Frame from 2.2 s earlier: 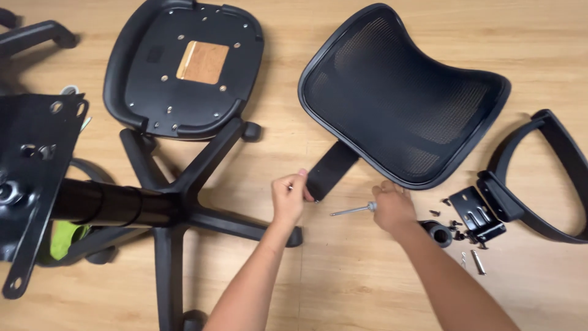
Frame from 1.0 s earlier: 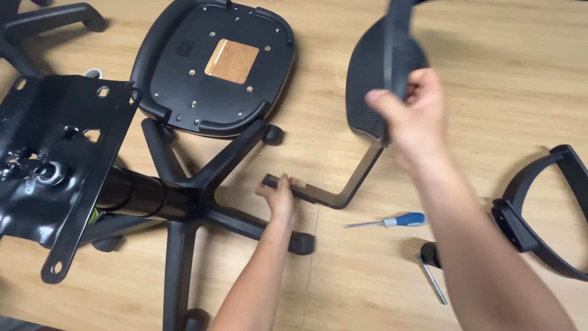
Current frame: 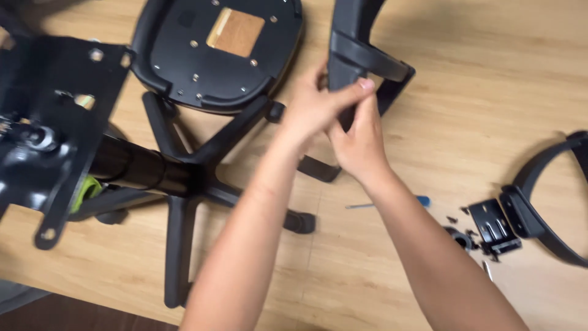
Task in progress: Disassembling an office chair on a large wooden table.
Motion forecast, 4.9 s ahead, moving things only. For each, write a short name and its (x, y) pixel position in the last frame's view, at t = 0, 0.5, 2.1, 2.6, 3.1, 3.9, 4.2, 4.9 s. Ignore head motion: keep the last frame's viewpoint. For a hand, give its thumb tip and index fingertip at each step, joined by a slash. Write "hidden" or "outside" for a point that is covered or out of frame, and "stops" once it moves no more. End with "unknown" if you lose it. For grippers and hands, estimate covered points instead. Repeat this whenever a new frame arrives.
black mesh chair backrest with metal bracket: (356, 51) (341, 48) (305, 174) (293, 205) (320, 208) (321, 186) (315, 187) (322, 186)
small black plastic cover: hidden hidden (344, 126) (326, 168) (343, 177) (345, 141) (361, 122) (378, 112)
left hand: (367, 85)/(343, 53) (337, 84)/(337, 68) (295, 255)/(282, 241) unknown
right hand: (328, 112)/(353, 76) (350, 121)/(373, 105) (387, 152)/(367, 98) (385, 171)/(344, 133) (395, 159)/(349, 143) (392, 143)/(355, 118) (389, 118)/(393, 120) (391, 121)/(393, 132)

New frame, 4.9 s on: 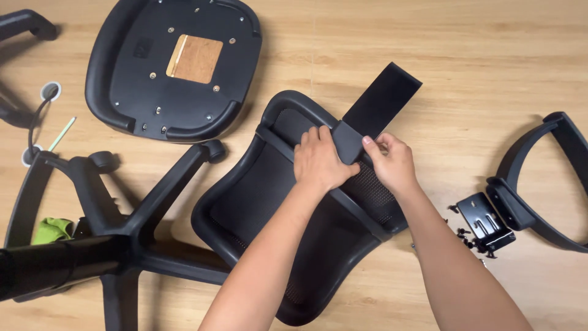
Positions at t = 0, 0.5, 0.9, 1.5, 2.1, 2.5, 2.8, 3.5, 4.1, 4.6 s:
blue and grey screwdriver: hidden hidden hidden hidden (499, 130) (372, 139) (361, 139) (358, 133) (355, 135) (348, 129)
small black plastic cover: (346, 144) (339, 153) (332, 159) (272, 212) (222, 266) stops
left hand: (356, 167)/(326, 137) (324, 121)/(322, 129) (315, 129)/(319, 133) (267, 184)/(252, 189) (288, 172)/(290, 161) (360, 156)/(362, 140) (360, 152)/(361, 144) (361, 147)/(362, 140) (361, 143)/(364, 115) (356, 137)/(349, 108)
right hand: (368, 137)/(373, 147) (349, 154)/(353, 171) (335, 165)/(349, 172) (407, 222)/(410, 194) (536, 127)/(536, 117) (368, 128)/(385, 103) (357, 136)/(369, 107) (345, 137)/(368, 110) (349, 144)/(345, 102) (345, 134)/(342, 109)

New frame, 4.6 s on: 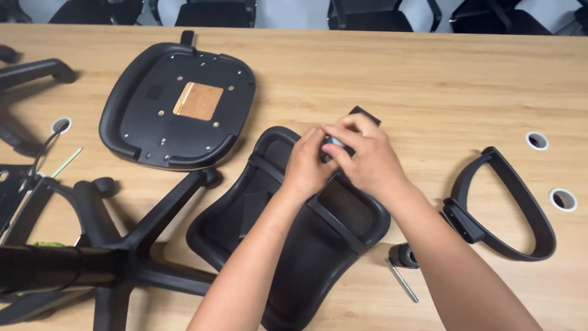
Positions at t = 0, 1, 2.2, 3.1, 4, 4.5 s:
blue and grey screwdriver: (333, 144) (332, 141) (317, 151) (267, 152) (271, 164) (289, 159)
left hand: (339, 156)/(333, 133) (332, 155)/(333, 130) (340, 155)/(328, 134) (285, 141)/(274, 150) (287, 170)/(278, 164) (298, 174)/(293, 147)
right hand: (330, 150)/(328, 131) (338, 144)/(329, 115) (309, 164)/(310, 135) (318, 175)/(331, 172) (388, 198)/(398, 202) (279, 163)/(288, 140)

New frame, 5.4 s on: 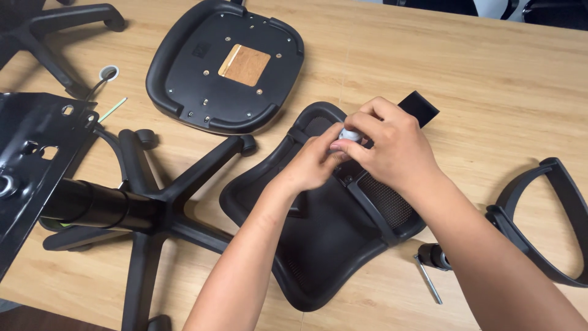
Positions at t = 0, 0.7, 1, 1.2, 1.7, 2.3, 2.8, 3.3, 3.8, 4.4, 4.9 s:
blue and grey screwdriver: (348, 138) (346, 137) (345, 137) (344, 137) (341, 143) (339, 139) (342, 138) (346, 134) (303, 135) (299, 140) (299, 141)
left hand: (351, 153)/(355, 130) (350, 154)/(353, 130) (349, 153)/(353, 129) (349, 153)/(353, 131) (353, 158)/(342, 127) (347, 145)/(345, 125) (353, 160)/(353, 134) (353, 155)/(352, 130) (334, 140)/(307, 136) (325, 143)/(299, 142) (328, 144)/(301, 143)
right hand: (336, 146)/(348, 126) (335, 145)/(347, 125) (333, 146)/(346, 127) (336, 145)/(344, 125) (349, 137)/(338, 118) (327, 149)/(325, 123) (336, 141)/(338, 94) (352, 133)/(339, 100) (331, 179)/(343, 162) (333, 172)/(341, 163) (340, 174)/(340, 169)

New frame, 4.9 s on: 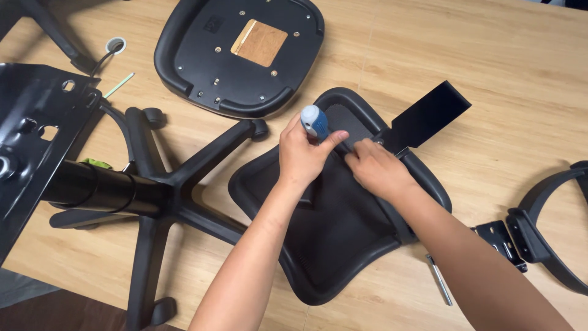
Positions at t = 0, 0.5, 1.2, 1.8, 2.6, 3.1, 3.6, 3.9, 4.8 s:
blue and grey screwdriver: (319, 129) (319, 130) (360, 144) (364, 147) (374, 146) (391, 146) (384, 151) (382, 154) (379, 146)
left hand: (349, 134)/(321, 131) (351, 134)/(323, 126) (379, 162)/(367, 130) (381, 165)/(372, 135) (379, 157)/(371, 134) (389, 157)/(394, 127) (389, 163)/(387, 130) (386, 167)/(391, 136) (387, 162)/(384, 133)
right hand: (357, 165)/(358, 160) (355, 167)/(353, 161) (465, 218)/(466, 212) (476, 158)/(486, 151) (378, 147)/(386, 127) (393, 152)/(383, 121) (371, 167)/(367, 132) (382, 167)/(373, 136) (365, 168)/(369, 134)

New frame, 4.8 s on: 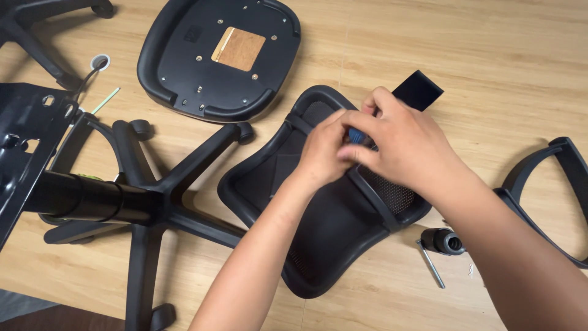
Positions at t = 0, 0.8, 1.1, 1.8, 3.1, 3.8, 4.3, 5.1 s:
blue and grey screwdriver: (356, 137) (348, 135) (347, 130) (302, 121) (368, 100) (366, 90) (361, 89) (356, 88)
left hand: (366, 152)/(361, 124) (355, 152)/(359, 118) (360, 149)/(350, 124) (332, 122)/(297, 113) (353, 122)/(366, 95) (373, 124)/(354, 99) (357, 129)/(363, 115) (362, 111)/(361, 95)
right hand: (342, 159)/(343, 125) (338, 153)/(344, 114) (359, 144)/(346, 109) (429, 146)/(434, 140) (352, 91)/(392, 87) (370, 96)/(375, 91) (359, 105)/(355, 95) (392, 90)/(407, 60)

